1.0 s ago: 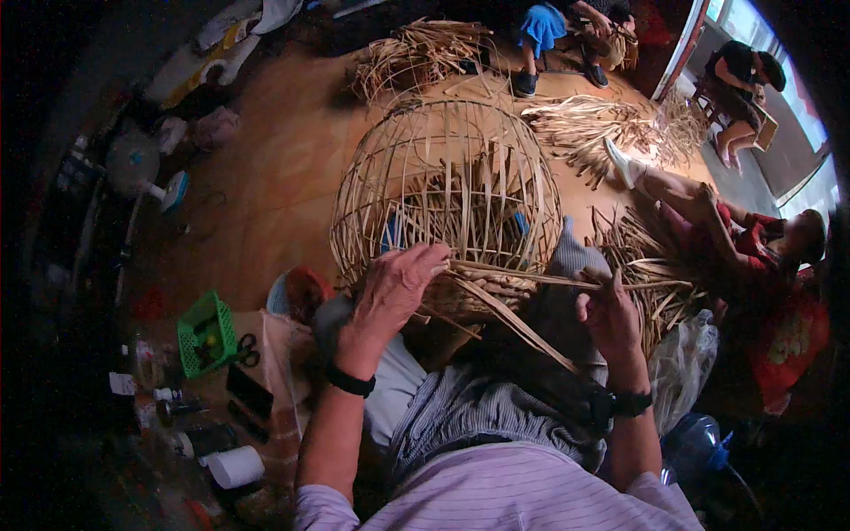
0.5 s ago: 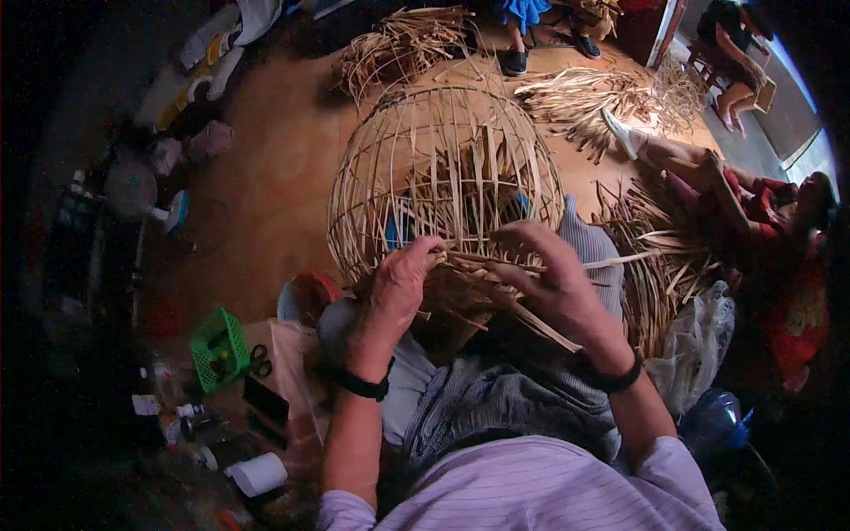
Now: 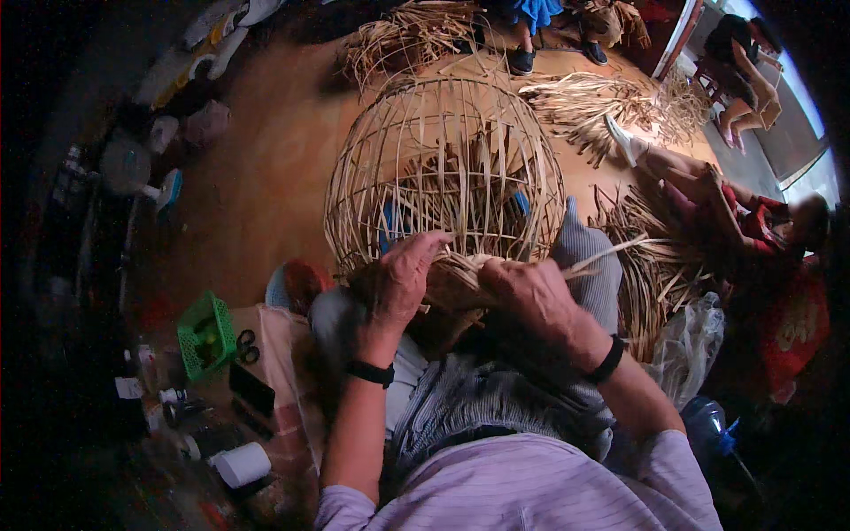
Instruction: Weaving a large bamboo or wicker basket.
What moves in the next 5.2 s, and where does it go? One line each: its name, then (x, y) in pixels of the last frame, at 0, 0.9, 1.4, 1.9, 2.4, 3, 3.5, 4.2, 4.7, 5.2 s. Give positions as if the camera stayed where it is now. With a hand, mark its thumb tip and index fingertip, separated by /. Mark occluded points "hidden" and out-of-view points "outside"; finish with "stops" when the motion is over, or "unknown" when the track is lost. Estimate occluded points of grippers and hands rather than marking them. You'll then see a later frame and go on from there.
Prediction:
large round wicker basket frame: (444, 189) (458, 193) (462, 191) (466, 191) (456, 195) (442, 188) (433, 190) (440, 190) (443, 188) (446, 184)
long dried weaving strip: hidden hidden hidden (631, 327) (658, 292) (581, 268) (581, 284) (569, 291) (567, 288) (573, 294)
left hand: (432, 245)/(444, 236) (378, 246)/(385, 235) (376, 246)/(382, 236) (389, 246)/(395, 236) (410, 250)/(413, 239) (439, 256)/(435, 242) (436, 252)/(439, 245) (434, 255)/(434, 231) (429, 256)/(430, 234) (429, 261)/(432, 248)
right hand: (494, 280)/(492, 267) (601, 368)/(606, 367) (580, 385)/(584, 385) (637, 351)/(645, 352) (698, 312)/(697, 303) (504, 266)/(502, 249) (470, 261)/(478, 243) (463, 256)/(454, 242) (455, 256)/(453, 243) (461, 273)/(462, 254)

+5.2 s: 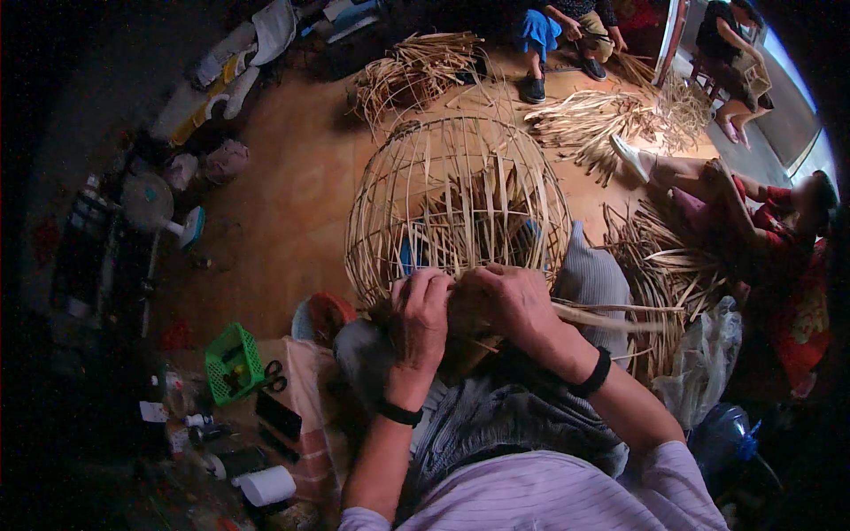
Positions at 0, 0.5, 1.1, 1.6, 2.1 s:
long dried weaving strip: (582, 316) (591, 296) (592, 308) (587, 318) (572, 312)
right hand: (475, 302)/(475, 284) (500, 300)/(498, 276) (496, 310)/(497, 275) (496, 311)/(505, 289) (498, 324)/(496, 309)

